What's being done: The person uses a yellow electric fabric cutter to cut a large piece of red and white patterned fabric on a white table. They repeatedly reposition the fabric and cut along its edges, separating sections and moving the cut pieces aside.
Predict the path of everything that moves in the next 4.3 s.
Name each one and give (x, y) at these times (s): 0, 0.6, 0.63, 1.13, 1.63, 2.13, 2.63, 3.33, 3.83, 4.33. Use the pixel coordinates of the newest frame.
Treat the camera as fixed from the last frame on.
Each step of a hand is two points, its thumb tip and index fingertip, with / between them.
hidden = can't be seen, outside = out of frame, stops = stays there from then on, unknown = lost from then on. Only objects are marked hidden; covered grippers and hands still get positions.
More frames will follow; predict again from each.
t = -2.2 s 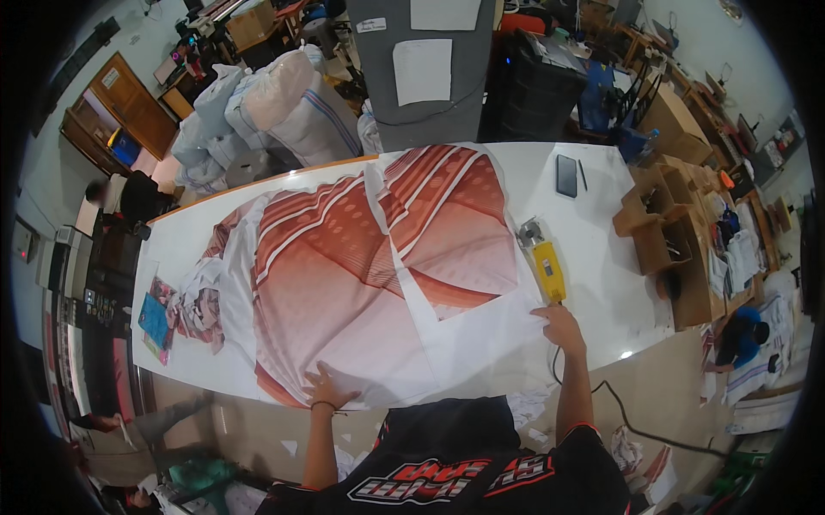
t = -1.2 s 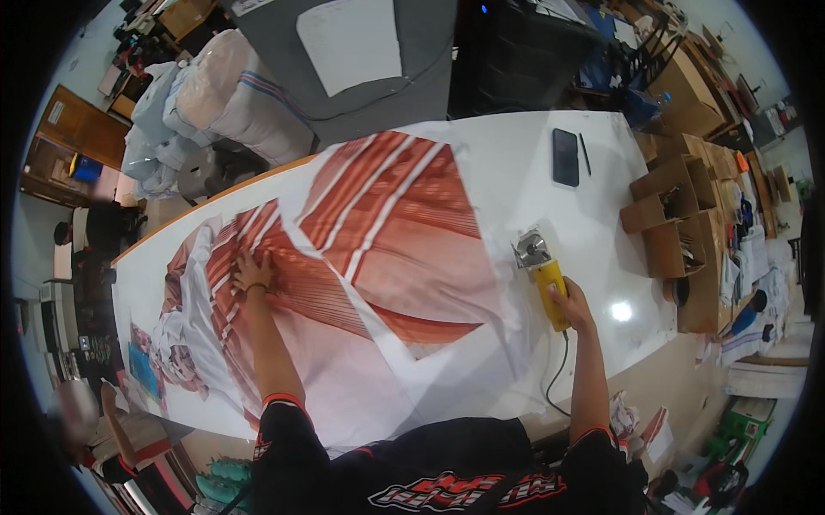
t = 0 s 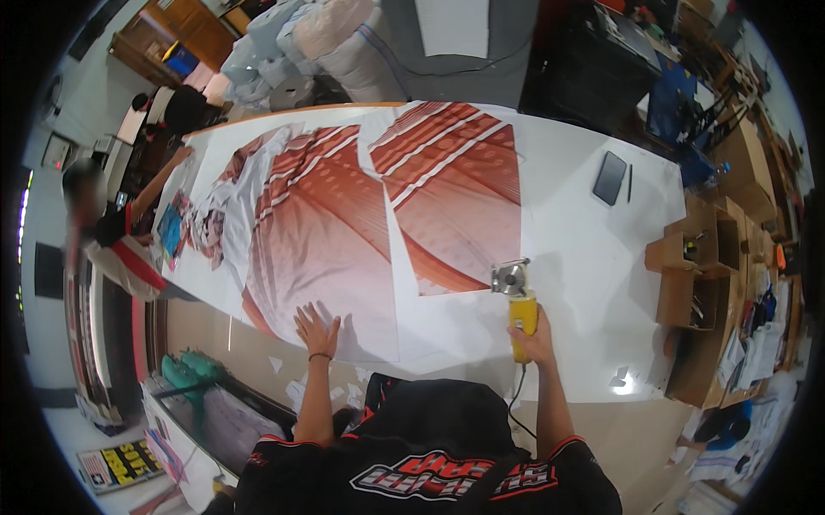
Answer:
yellow electric fabric cutter: (521, 306) (509, 341) (504, 344) (464, 401) (446, 404) (446, 396) (441, 376) (431, 308) (422, 257) (413, 220)
large red and white patterned fabric: (361, 238) (353, 253) (351, 251) (352, 257) (350, 258) (346, 258) (342, 259) (332, 259) hidden hidden
left hand: (342, 319)/(311, 302) (363, 342)/(334, 310) (362, 339)/(337, 303) (364, 335)/(343, 298) stops
right hand: (510, 330)/(523, 303) (495, 362)/(514, 336) (491, 364)/(512, 338) (450, 423)/(480, 403) (437, 426)/(465, 405) (436, 420)/(465, 396) (434, 400)/(460, 375) (427, 334)/(449, 301) (418, 283)/(438, 250) (410, 242)/(421, 205)

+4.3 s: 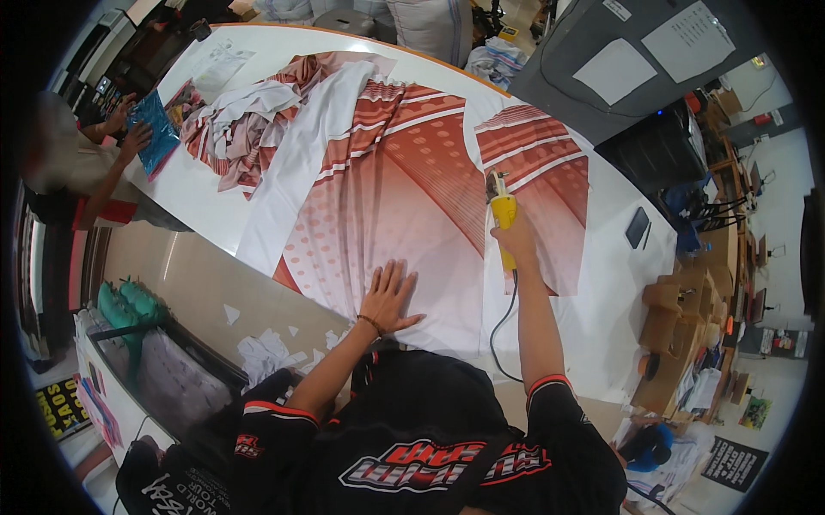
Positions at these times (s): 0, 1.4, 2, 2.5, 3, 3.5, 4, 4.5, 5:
yellow electric fabric cutter: (503, 210) (574, 239) (570, 297) (562, 320) (511, 308) (504, 278) (510, 265) (513, 261) (507, 252)
large red and white patterned fabric: hidden (426, 207) (425, 218) (428, 227) (431, 218) (413, 211) (413, 210) (412, 209) (405, 207)
right hand: (493, 229)/(513, 199) (565, 259)/(570, 248) (561, 315)/(569, 303) (551, 341)/(561, 326) (505, 332)/(521, 314) (499, 302)/(517, 286) (511, 291)/(524, 271) (517, 284)/(527, 265) (507, 279)/(522, 259)

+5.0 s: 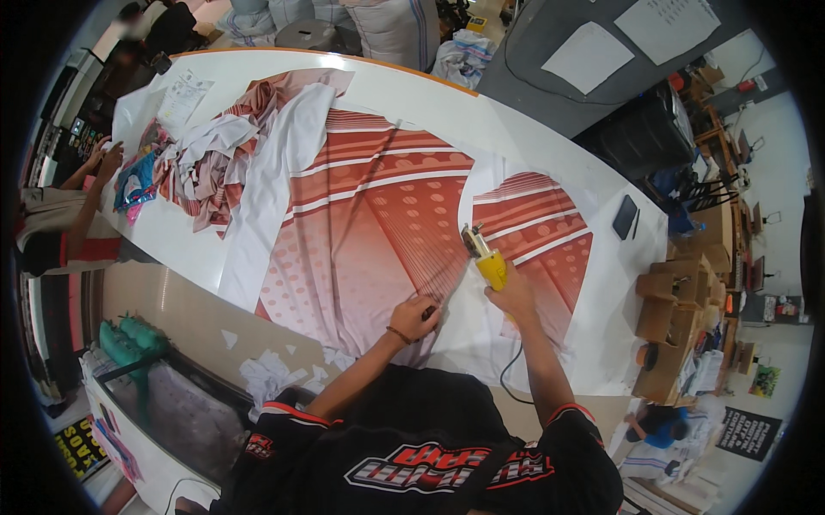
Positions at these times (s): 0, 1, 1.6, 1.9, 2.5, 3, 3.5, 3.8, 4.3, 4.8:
yellow electric fabric cutter: (487, 261) (481, 225) (489, 195) (498, 176) (559, 300) (582, 369) (579, 361) (585, 349) (587, 345) (607, 338)
large red and white patterned fabric: (371, 236) (363, 224) (362, 221) (362, 221) (359, 232) (362, 211) (395, 230) (395, 230) (395, 230) (341, 223)
small red striped fabric piece: hidden hidden hidden hidden (522, 250) (522, 250) (529, 273) (514, 259) (597, 291) (599, 292)
left hand: (440, 312)/(435, 308) (444, 320)/(438, 316) (445, 322)/(440, 318) (444, 323)/(439, 318) (413, 287)/(401, 267) (343, 186)/(324, 181) (517, 323)/(526, 285) (501, 265)/(500, 255) (567, 307)/(575, 285) (360, 258)/(336, 244)
right hand: (489, 289)/(504, 267) (472, 244)/(493, 240) (477, 213)/(500, 210) (485, 189)/(501, 191) (554, 319)/(555, 308) (573, 381)/(576, 373) (570, 370)/(571, 364) (576, 356)/(575, 352) (586, 339)/(587, 342) (602, 341)/(605, 347)

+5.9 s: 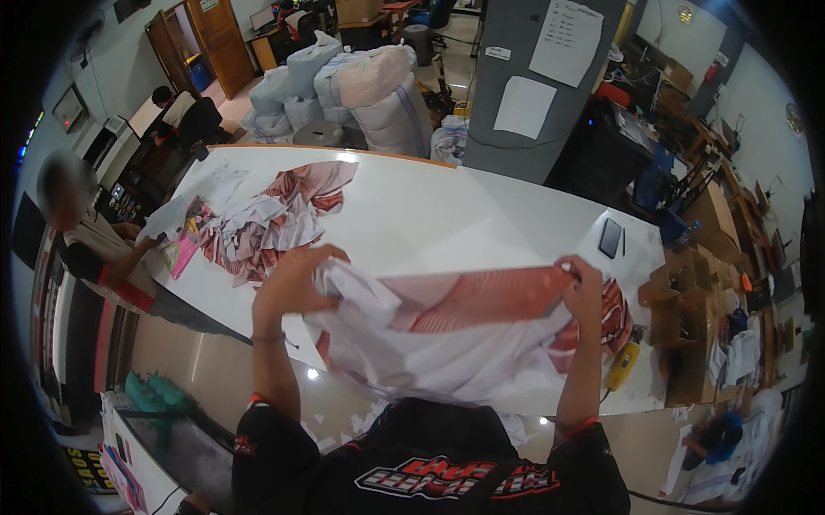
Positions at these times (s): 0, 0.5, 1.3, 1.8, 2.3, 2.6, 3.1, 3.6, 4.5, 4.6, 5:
large red and white patterned fabric: (438, 324) (425, 194) (417, 262) (422, 272) (427, 280) (436, 274) (414, 280) (398, 285) (394, 276) stops
small pen-like tool: hidden hidden hidden hidden hidden (679, 289) (617, 281) (522, 268) (236, 284) (230, 282) hidden
left hand: (339, 291)/(340, 261) (241, 168)/(244, 144) (370, 318)/(360, 296) (401, 363)/(377, 320) (403, 350)/(395, 314) (413, 336)/(405, 307) (409, 347)/(398, 328) (361, 332)/(354, 325) (286, 311)/(283, 316) stops
right hand: (566, 279)/(560, 268) (602, 193)/(596, 166) (518, 314)/(528, 289) (514, 344)/(526, 322) (648, 331)/(646, 332) (681, 299)/(684, 296) (678, 285)/(681, 279) (528, 260)/(527, 262) (234, 284)/(238, 285) (231, 282)/(236, 284) (352, 294)/(352, 294)

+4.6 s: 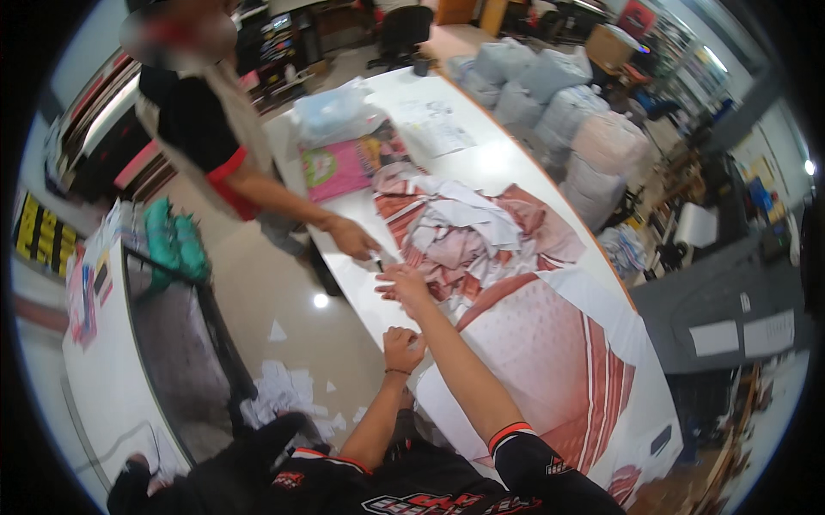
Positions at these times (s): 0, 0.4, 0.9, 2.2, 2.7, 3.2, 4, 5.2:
yellow electric fabric cutter: outside outside outside outside outside outside (569, 503) (551, 514)
large red and white patterned fabric: (541, 370) (541, 370) (554, 382) (566, 407) (568, 404) (566, 405) (547, 394) (554, 405)
left hand: (421, 336)/(415, 340) (414, 326)/(406, 331) (516, 403)/(518, 380) (558, 480)/(571, 466) (571, 468)/(576, 464) (559, 452)/(568, 438) (501, 444)/(499, 410) (526, 457)/(543, 429)
right hand: (384, 268)/(384, 268) (515, 386)/(509, 378) (591, 481)/(592, 478) outside outside outside (555, 510)/(564, 509) outside

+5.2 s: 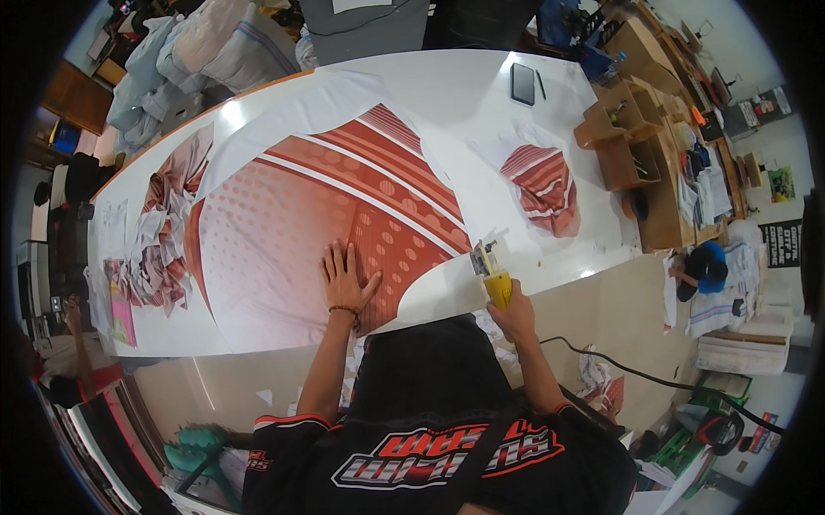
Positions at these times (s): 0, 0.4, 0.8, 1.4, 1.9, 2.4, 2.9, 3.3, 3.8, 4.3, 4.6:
yellow electric fabric cutter: (494, 279) (491, 266) (486, 241) (475, 203) (488, 235) (485, 230) (468, 218) (457, 199) (449, 182) (463, 205) (459, 195)
large red and white patterned fabric: (329, 219) (326, 221) (325, 220) (324, 222) (320, 238) (320, 238) (319, 239) (318, 240) stops
left hand: (378, 274)/(349, 243) (377, 274)/(348, 243) (378, 274)/(348, 244) (380, 276)/(349, 246) (375, 304)/(345, 272) (376, 299)/(345, 270) unknown
right hand: (492, 303)/(509, 285) (489, 290)/(506, 275) (485, 266)/(502, 248) (474, 227)/(491, 208) (497, 260)/(503, 235) (495, 253)/(500, 225) (474, 241)/(485, 216) (456, 223)/(473, 204) (444, 200)/(466, 188) (464, 229)/(480, 208) (461, 217)/(475, 197)

